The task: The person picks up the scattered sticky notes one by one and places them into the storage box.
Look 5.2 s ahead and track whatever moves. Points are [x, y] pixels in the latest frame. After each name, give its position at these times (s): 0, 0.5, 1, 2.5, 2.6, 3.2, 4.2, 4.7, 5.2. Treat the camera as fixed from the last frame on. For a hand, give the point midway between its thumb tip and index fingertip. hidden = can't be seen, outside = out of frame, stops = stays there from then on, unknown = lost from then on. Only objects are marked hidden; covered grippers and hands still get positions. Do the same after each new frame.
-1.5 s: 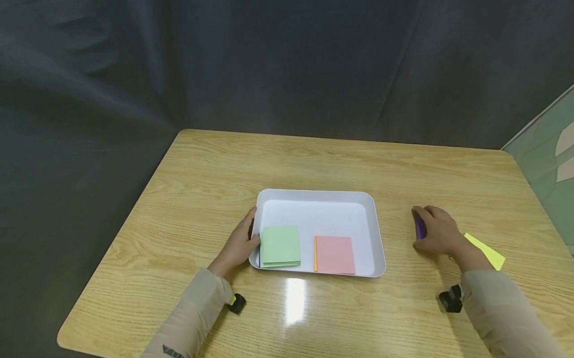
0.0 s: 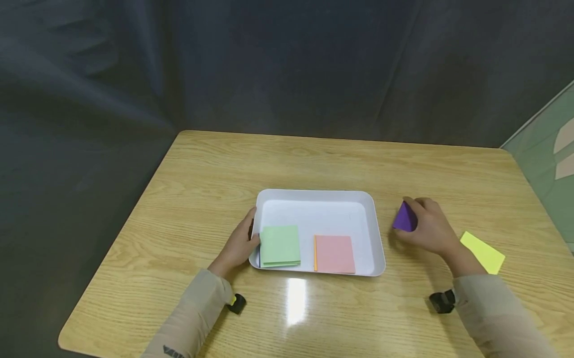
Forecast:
purple sticky note pad: [409, 220] [395, 221] [381, 226] [341, 246] [340, 247] [335, 251] stops
right hand: [408, 215] [392, 217] [378, 221] [336, 243] [335, 244] [329, 250] [328, 247] [344, 239] [367, 230]

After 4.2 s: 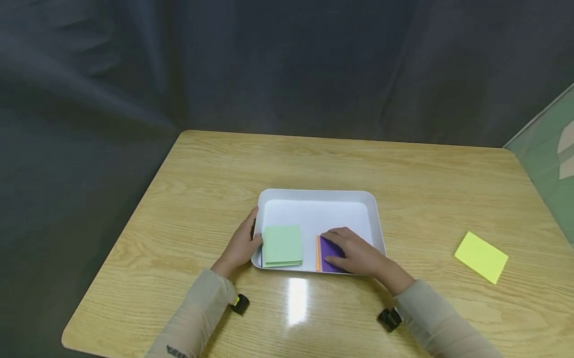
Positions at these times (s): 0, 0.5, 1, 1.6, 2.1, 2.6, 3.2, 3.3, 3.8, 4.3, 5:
yellow sticky note pad: [482, 258] [482, 258] [482, 258] [482, 258] [482, 258] [478, 254] [475, 255] [474, 255] [470, 258] [467, 260] [449, 257]
right hand: [330, 247] [347, 239] [369, 230] [411, 232] [453, 244] [475, 247] [473, 247] [472, 248] [466, 249] [462, 253] [442, 250]

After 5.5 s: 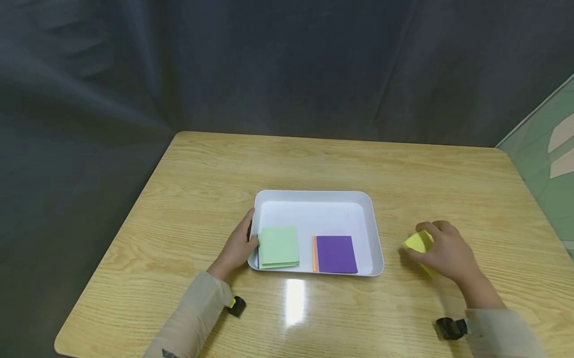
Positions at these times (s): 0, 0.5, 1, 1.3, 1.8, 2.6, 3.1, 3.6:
yellow sticky note pad: [422, 247] [401, 239] [371, 239] [355, 243] [341, 247] [332, 250] [331, 253] [330, 255]
right hand: [418, 241] [397, 236] [367, 237] [352, 241] [338, 247] [326, 253] [322, 256] [321, 251]

